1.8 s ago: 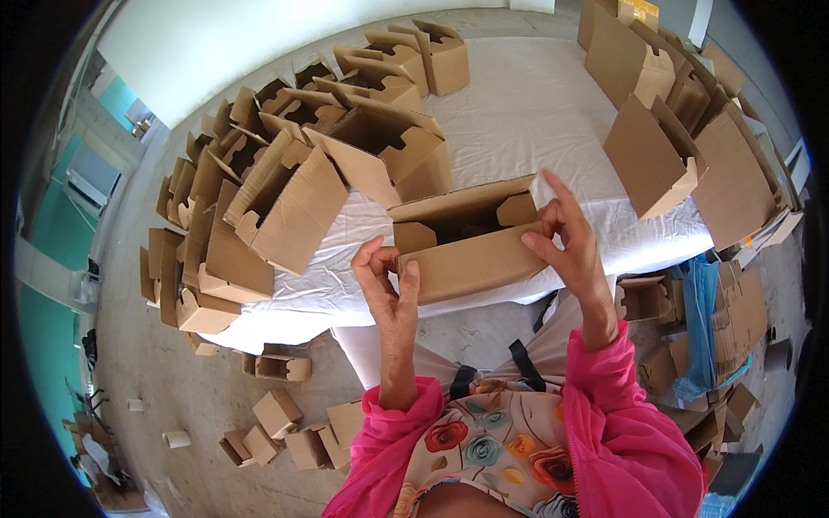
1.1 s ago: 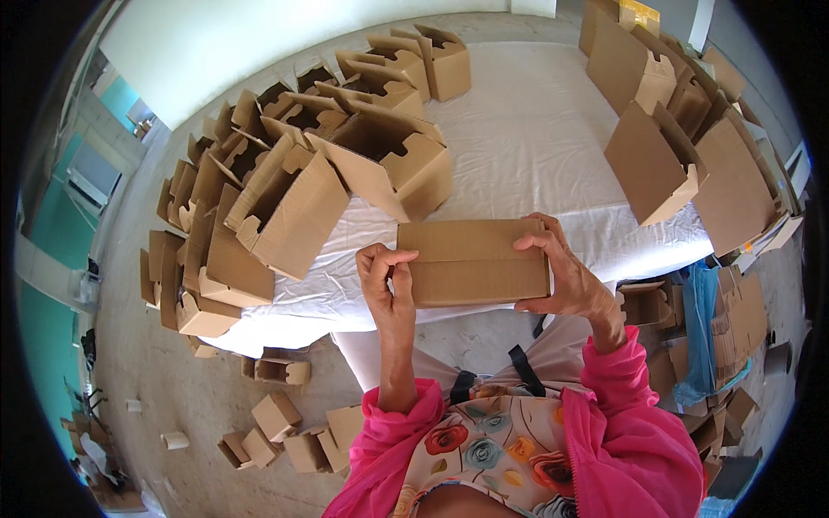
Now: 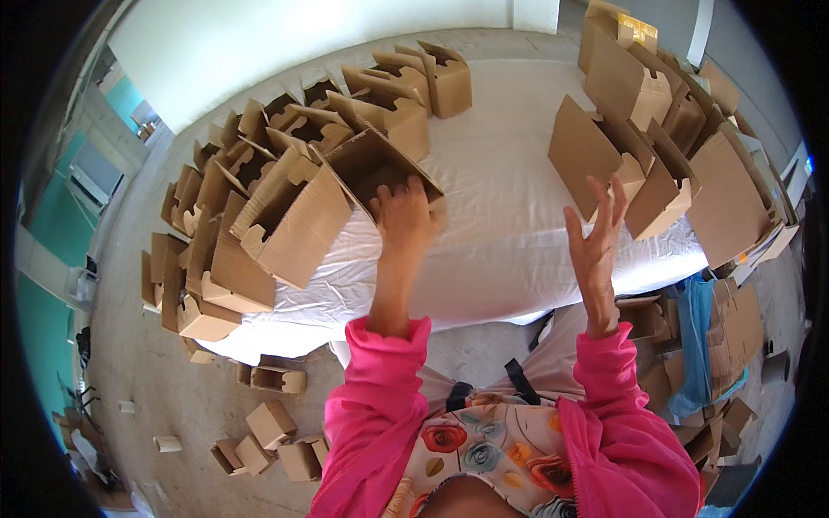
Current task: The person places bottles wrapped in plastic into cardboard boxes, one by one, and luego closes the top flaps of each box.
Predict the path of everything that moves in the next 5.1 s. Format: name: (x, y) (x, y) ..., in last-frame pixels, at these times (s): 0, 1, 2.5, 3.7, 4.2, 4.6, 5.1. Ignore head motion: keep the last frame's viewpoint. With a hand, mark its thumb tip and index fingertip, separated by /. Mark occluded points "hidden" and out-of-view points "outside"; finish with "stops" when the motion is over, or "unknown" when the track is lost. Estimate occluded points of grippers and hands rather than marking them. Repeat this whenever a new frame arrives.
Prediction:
brown cardboard box: (386, 179) (440, 231) hidden (435, 250) stops
brown cardboard box: (291, 216) (291, 216) (297, 231) (318, 248) (346, 192) (369, 182) (353, 192)
plastic-wrapped white bottle: hidden hidden hidden (322, 240) (354, 202) (366, 208) (339, 191)
left hand: (428, 219)/(410, 187) (373, 284)/(391, 269) (438, 291)/(400, 250) (424, 271)/(397, 246) (405, 259)/(382, 242) (357, 238)/(354, 231) (304, 232)/(302, 238)
right hand: (571, 210)/(592, 180) (503, 238)/(515, 224) (312, 244)/(316, 245) (341, 232)/(338, 230) (370, 197)/(352, 195) (361, 198)/(365, 197) (352, 201)/(336, 191)

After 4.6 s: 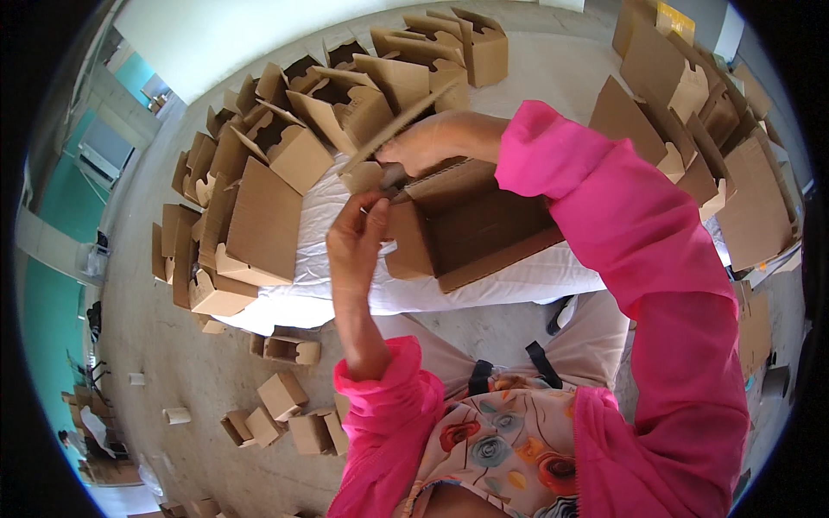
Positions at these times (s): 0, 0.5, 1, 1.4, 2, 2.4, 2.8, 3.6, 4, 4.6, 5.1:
brown cardboard box: (477, 227) (477, 227) (477, 227) (477, 227) (477, 227) (477, 227) (501, 216) (493, 205) stops
brown cardboard box: (399, 149) (381, 159) (394, 156) (373, 155) (362, 172) (350, 183) stops
plastic-wrapped white bottle: (394, 177) (365, 159) (375, 158) (366, 168) (580, 139) (484, 188) (457, 231) (491, 224) (493, 216) hidden hidden
left hand: (386, 209)/(381, 202) (326, 202)/(324, 209) (346, 197)/(343, 201) (327, 168)/(319, 155) (345, 218)/(327, 191) (312, 225)/(282, 203) (454, 286)/(460, 265) (440, 261)/(430, 256) (451, 250)/(432, 237) (436, 225)/(407, 174) (433, 223)/(429, 205)
right hand: (389, 166)/(393, 165) (380, 169)/(361, 158) (388, 166)/(361, 157) (390, 163)/(360, 164) (588, 139)/(571, 86) (495, 199)/(466, 159) (492, 238)/(468, 225) (559, 240)/(563, 213) (550, 224)/(558, 218) (543, 203)/(550, 133) (533, 220)/(532, 178)

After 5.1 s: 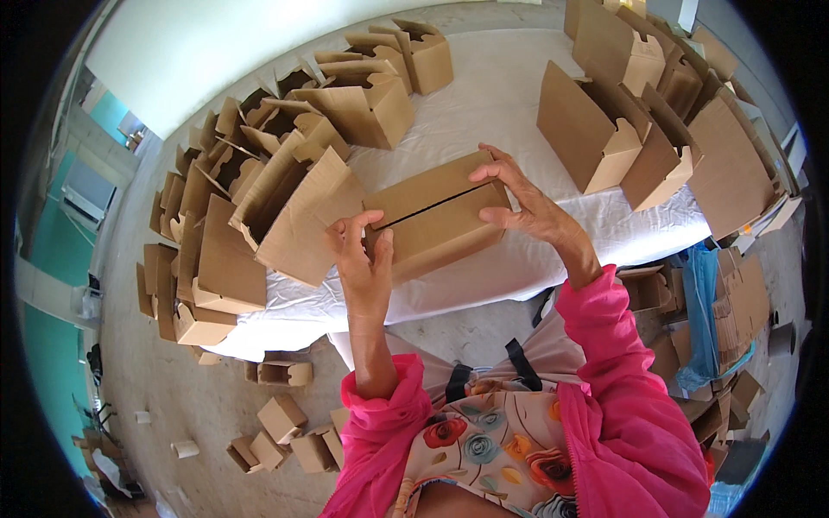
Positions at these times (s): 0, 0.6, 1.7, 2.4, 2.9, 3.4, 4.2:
brown cardboard box: (435, 216) (514, 152) (588, 118) stops
brown cardboard box: (297, 207) (297, 207) (340, 200) (434, 219) (445, 234) (439, 227) (462, 201)
left hand: (384, 236)/(378, 219) (397, 237)/(378, 219) (324, 252)/(317, 239) (355, 231)/(357, 239) (394, 285)/(363, 218) (367, 250)/(334, 199) (289, 160)/(292, 158)
right hand: (482, 221)/(476, 178) (537, 188)/(561, 151) (578, 167)/(606, 138) (493, 219)/(508, 210) (514, 249)/(540, 231) (496, 260)/(518, 239) (515, 244)/(531, 227)

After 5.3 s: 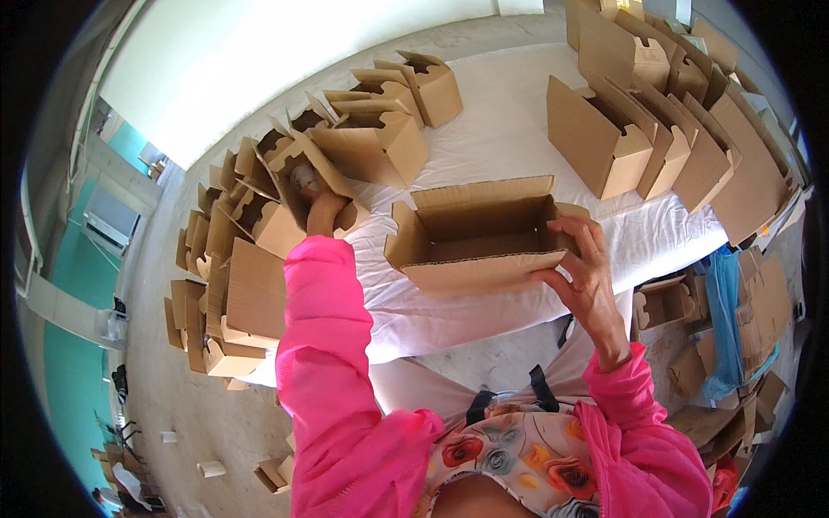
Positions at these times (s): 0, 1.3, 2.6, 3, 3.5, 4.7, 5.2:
brown cardboard box: (479, 237) (483, 239) (481, 241) (479, 242) (477, 242) (484, 51) (525, 82)
plastic-wrapped white bottle: (307, 183) (492, 224) (484, 252) hidden hidden hidden hidden
left hand: (350, 196)/(337, 188) (470, 226)/(470, 203) (443, 283)/(429, 275) (433, 261)/(392, 224) (427, 253)/(407, 223) (420, 266)/(422, 254) (426, 264)/(429, 256)
right hand: (538, 279)/(555, 256) (538, 278)/(556, 256) (534, 266)/(543, 241) (520, 255)/(553, 186) (514, 236)/(541, 177) (495, 73)/(512, 45) (414, 107)/(413, 87)

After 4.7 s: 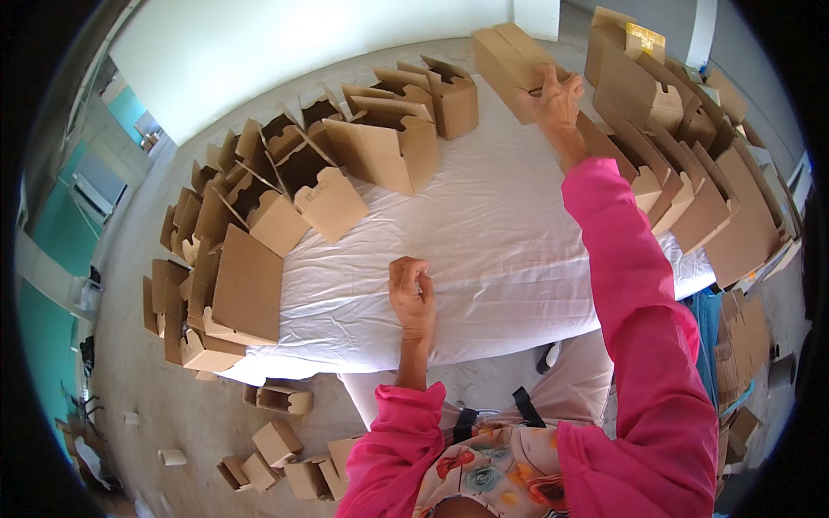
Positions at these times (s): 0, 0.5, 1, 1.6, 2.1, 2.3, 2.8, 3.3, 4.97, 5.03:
brown cardboard box: (516, 71) (550, 109) stops
brown cardboard box: (320, 190) (320, 190) (337, 196) (452, 256) (434, 267) (425, 265) (454, 255) (458, 250) (483, 248) (483, 248)
brown cardboard box: (386, 152) (386, 152) (386, 152) (386, 152) (386, 152) (386, 152) (386, 152) (392, 150) (324, 246) (318, 250)
left hand: (421, 277)/(425, 265) (427, 275)/(432, 268) (422, 281)/(427, 269) (405, 261)/(399, 269) (401, 274)/(394, 276) (373, 281)/(372, 270) (388, 250)/(395, 253) (364, 153)/(369, 124) (335, 242)/(328, 211) (326, 240)/(319, 211)
right hand: (522, 95)/(543, 70) (438, 115)/(440, 95) (394, 198)/(395, 191) (538, 227)/(533, 224) (497, 280)/(500, 238) (491, 286)/(498, 258) (518, 286)/(528, 270) (517, 293)/(521, 263) (525, 258)/(577, 203) (511, 273)/(552, 219)

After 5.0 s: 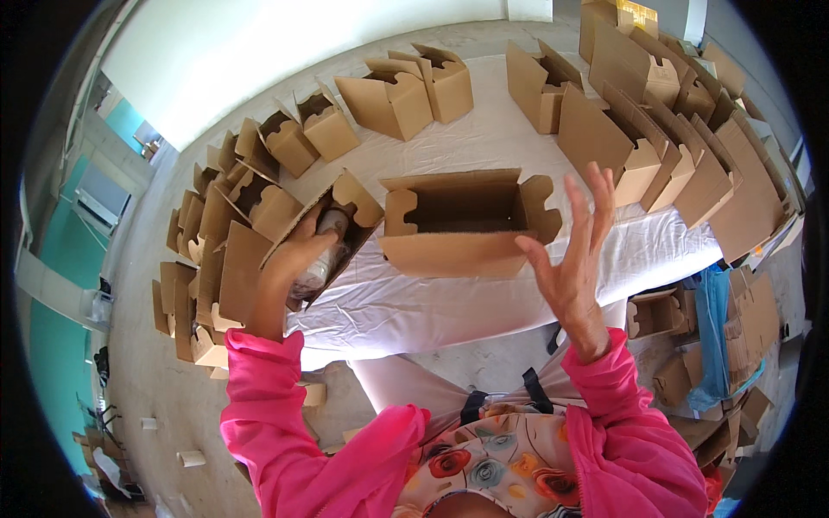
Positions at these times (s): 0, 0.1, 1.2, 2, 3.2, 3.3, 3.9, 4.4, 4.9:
brown cardboard box: (462, 225) (462, 225) (462, 225) (462, 225) (462, 225) (462, 225) (456, 223) (438, 245) (473, 264)
brown cardboard box: (324, 238) (318, 242) (311, 213) stops
plastic-wrapped white bottle: (320, 253) (315, 257) (323, 270) (435, 308) (467, 280) (504, 291) (589, 219) (502, 227) (453, 271)
left hand: (334, 234)/(326, 203) (325, 232)/(317, 204) (287, 326)/(294, 253) (401, 237)/(395, 210) (360, 244)/(366, 235) (407, 261)/(399, 238) (470, 268)/(456, 215) (468, 286)/(468, 276) (455, 328)/(450, 298)
right hand: (519, 235)/(566, 176) (505, 252)/(540, 194) (341, 194)/(340, 169) (458, 305)/(440, 240) (445, 346)/(529, 247) (439, 333)/(497, 276) (539, 224)/(548, 206) (477, 271)/(479, 203) (483, 283)/(464, 232)

